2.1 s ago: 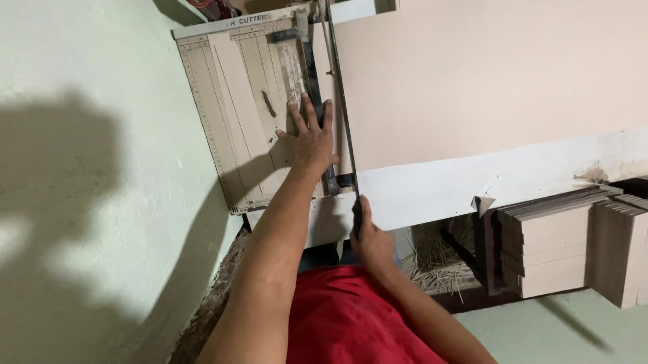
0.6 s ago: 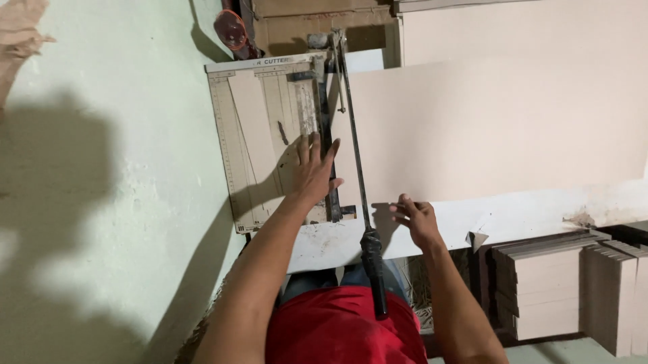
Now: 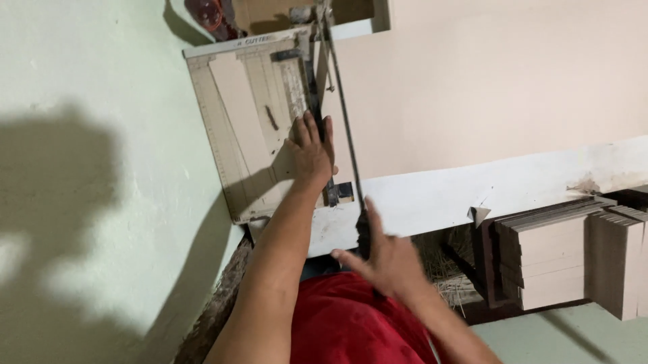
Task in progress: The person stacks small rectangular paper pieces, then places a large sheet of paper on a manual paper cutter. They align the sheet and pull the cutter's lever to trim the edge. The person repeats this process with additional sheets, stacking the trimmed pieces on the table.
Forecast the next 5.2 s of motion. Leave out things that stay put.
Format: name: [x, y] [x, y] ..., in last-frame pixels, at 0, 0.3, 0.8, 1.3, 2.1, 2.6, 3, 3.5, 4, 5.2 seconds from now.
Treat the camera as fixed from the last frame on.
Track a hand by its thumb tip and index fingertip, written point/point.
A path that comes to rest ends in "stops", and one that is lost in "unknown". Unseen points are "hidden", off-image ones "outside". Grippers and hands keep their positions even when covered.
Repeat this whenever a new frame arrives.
paper cutter lever with black handle: [356, 177] [347, 149] [357, 179] [357, 179] [348, 150] [357, 180] [357, 180] [357, 180] [349, 153] [361, 172]
large beige paper sheet: [486, 96] [501, 94] [501, 94] [486, 104] [494, 95] [494, 95] [491, 113] [476, 94] [485, 98] [489, 106]
narrow beige paper strip: hidden [334, 104] [332, 120] [239, 99] [239, 99] [239, 99] [239, 99] [239, 99] [239, 99] hidden
narrow beige paper strip: hidden hidden hidden hidden [334, 108] [331, 119] [253, 117] [255, 119] [255, 119] hidden
narrow beige paper strip: hidden hidden hidden hidden hidden hidden hidden hidden [333, 109] [253, 125]
left hand: [334, 170]/[327, 119] [333, 169]/[328, 118] [335, 184]/[336, 182] [306, 159]/[308, 141] [334, 166]/[326, 114] [346, 170]/[344, 165] [290, 163]/[298, 154] [337, 166]/[327, 114] [334, 168]/[329, 115] [273, 175]/[276, 175]
right hand: [351, 246]/[367, 197] [355, 230]/[362, 201] [414, 174]/[412, 180] [404, 174]/[403, 183] [355, 232]/[362, 203] [407, 183]/[404, 188] [433, 178]/[432, 190] [398, 163]/[392, 181] [353, 229]/[362, 202] [439, 170]/[437, 189]

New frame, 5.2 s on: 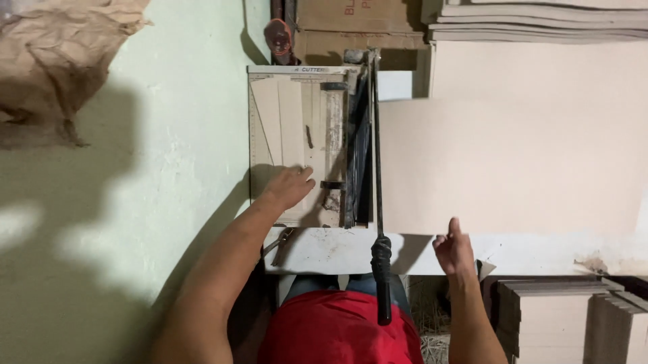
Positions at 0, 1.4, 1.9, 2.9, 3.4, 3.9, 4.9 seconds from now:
paper cutter lever with black handle: [380, 202] [372, 180] [377, 206] [377, 196] [374, 181] [377, 206] [377, 193]
large beige paper sheet: [509, 167] [498, 155] [505, 156] [480, 154] [493, 156] [493, 156] [473, 156]
narrow beige paper strip: hidden [365, 144] [346, 152] [286, 140] [286, 140] hidden hidden
narrow beige paper strip: hidden hidden hidden hidden [367, 146] [347, 150] [296, 140]
left hand: [300, 188]/[302, 188] [358, 190]/[362, 144] [342, 205]/[341, 208] [356, 192]/[363, 145] [356, 192]/[362, 146] [348, 198]/[345, 209] [359, 195]/[361, 144]
right hand: [453, 216]/[448, 233] [364, 259]/[377, 230] [444, 207]/[438, 218] [354, 261]/[383, 230] [364, 253]/[376, 230] [436, 211]/[441, 218] [352, 267]/[385, 228]

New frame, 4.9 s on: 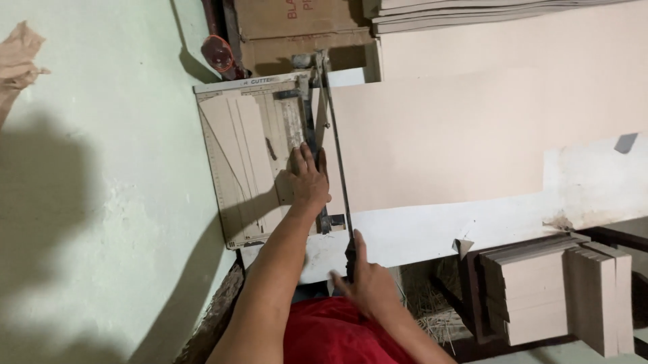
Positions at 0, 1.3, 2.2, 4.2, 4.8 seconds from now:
large beige paper sheet: [432, 142] [430, 150] [422, 141] [528, 187] [468, 146]
left hand: [329, 200]/[321, 149] [318, 186]/[317, 166] [324, 195]/[320, 151] [274, 180]/[245, 160] [266, 187]/[245, 160]
right hand: [332, 276]/[358, 230] [390, 207]/[384, 216] [348, 238]/[364, 217] [582, 112]/[589, 115] [449, 200]/[453, 213]

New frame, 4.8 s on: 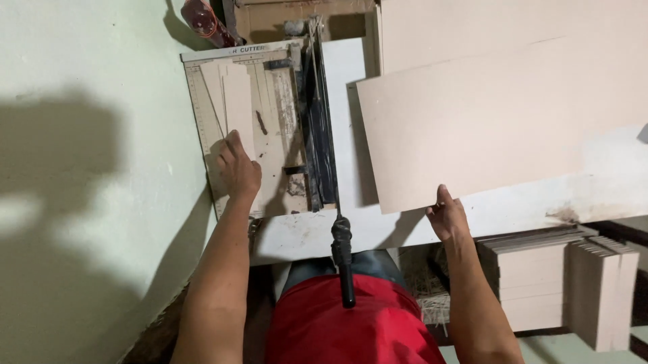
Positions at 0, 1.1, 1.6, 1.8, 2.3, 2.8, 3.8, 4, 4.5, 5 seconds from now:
paper cutter lever with black handle: [335, 187] [334, 184] [335, 186] [336, 184] [336, 184] [336, 184] [336, 184] [336, 184] [336, 184] [335, 165]
large beige paper sheet: [471, 126] [409, 116] [421, 110] [421, 110] [407, 127] [404, 122] [418, 118] [409, 125] [400, 120] [410, 121]
narrow beige paper strip: hidden hidden [324, 118] [312, 124] [246, 132] [246, 132] hidden hidden hidden hidden
narrow beige paper strip: hidden hidden hidden hidden hidden hidden [265, 133] [245, 127] [248, 132] [248, 132]
left hand: [254, 161]/[232, 132] [317, 174]/[311, 125] [326, 168]/[324, 148] [326, 180]/[319, 184] [300, 166]/[303, 142] [318, 172]/[313, 126] [292, 184]/[291, 181] [280, 165]/[280, 162] [319, 171]/[311, 123] [321, 170]/[315, 121]
right hand: [444, 183]/[449, 197] [319, 249]/[346, 206] [332, 253]/[359, 212] [390, 192]/[403, 191] [393, 188]/[392, 195] [347, 211]/[360, 195] [412, 177]/[402, 189] [391, 185]/[388, 196] [345, 206]/[354, 198] [329, 242]/[345, 210]

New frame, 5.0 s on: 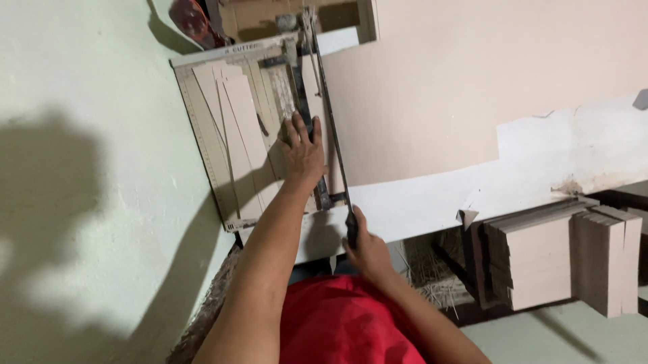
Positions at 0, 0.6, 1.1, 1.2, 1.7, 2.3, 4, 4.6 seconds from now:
paper cutter lever with black handle: [340, 162] [346, 179] [346, 179] [346, 179] [339, 158] [347, 182] stops
large beige paper sheet: [413, 109] [413, 112] [396, 110] [395, 110] [401, 106] stops
narrow beige paper strip: [321, 121] [241, 124] [239, 128] [239, 128] [239, 128] [239, 128] hidden hidden
narrow beige paper strip: hidden hidden hidden hidden [323, 117] [289, 134] [244, 126] hidden
narrow beige paper strip: hidden hidden hidden hidden hidden hidden [314, 134] [241, 129]
left hand: [326, 168]/[315, 119] [279, 184]/[284, 185] [329, 170]/[317, 121] [327, 171]/[316, 121] [325, 171]/[316, 120] [306, 192]/[304, 199] [326, 181]/[323, 188] [282, 168]/[261, 145]
right hand: [344, 241]/[356, 207] [428, 167]/[419, 179] [395, 170]/[394, 180] [386, 176]/[385, 190] [349, 235]/[354, 204] [411, 167]/[417, 177] [359, 183]/[352, 170] [376, 179]/[378, 183]

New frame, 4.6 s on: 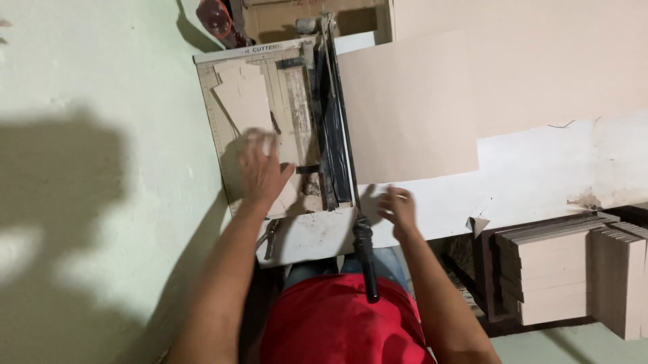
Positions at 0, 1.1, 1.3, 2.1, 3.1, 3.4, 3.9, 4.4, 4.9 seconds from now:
paper cutter lever with black handle: [354, 182] [354, 182] [350, 171] [355, 181] [350, 167] [355, 183] [356, 184] [356, 184] [350, 164]
large beige paper sheet: [410, 109] [390, 111] [400, 114] [399, 114] [388, 118] [388, 118] [392, 119] [374, 120] [379, 117]
narrow beige paper strip: hidden hidden [334, 119] [275, 121] [264, 120] [264, 120] hidden hidden hidden
narrow beige paper strip: hidden hidden hidden hidden [334, 121] [334, 115] [271, 125] [263, 128] [263, 128]
left hand: [294, 164]/[275, 141] [332, 169]/[325, 121] [333, 171]/[327, 124] [300, 194]/[301, 197] [334, 173]/[329, 125] [337, 172]/[334, 129] [294, 188]/[294, 192] [341, 175]/[331, 128] [339, 175]/[330, 124]
right hand: [385, 180]/[388, 185] [351, 226]/[367, 195] [347, 244]/[362, 211] [423, 170]/[424, 179] [352, 242]/[363, 208] [351, 246]/[373, 210] [417, 170]/[418, 184] [387, 176]/[380, 191] [351, 236]/[362, 210]

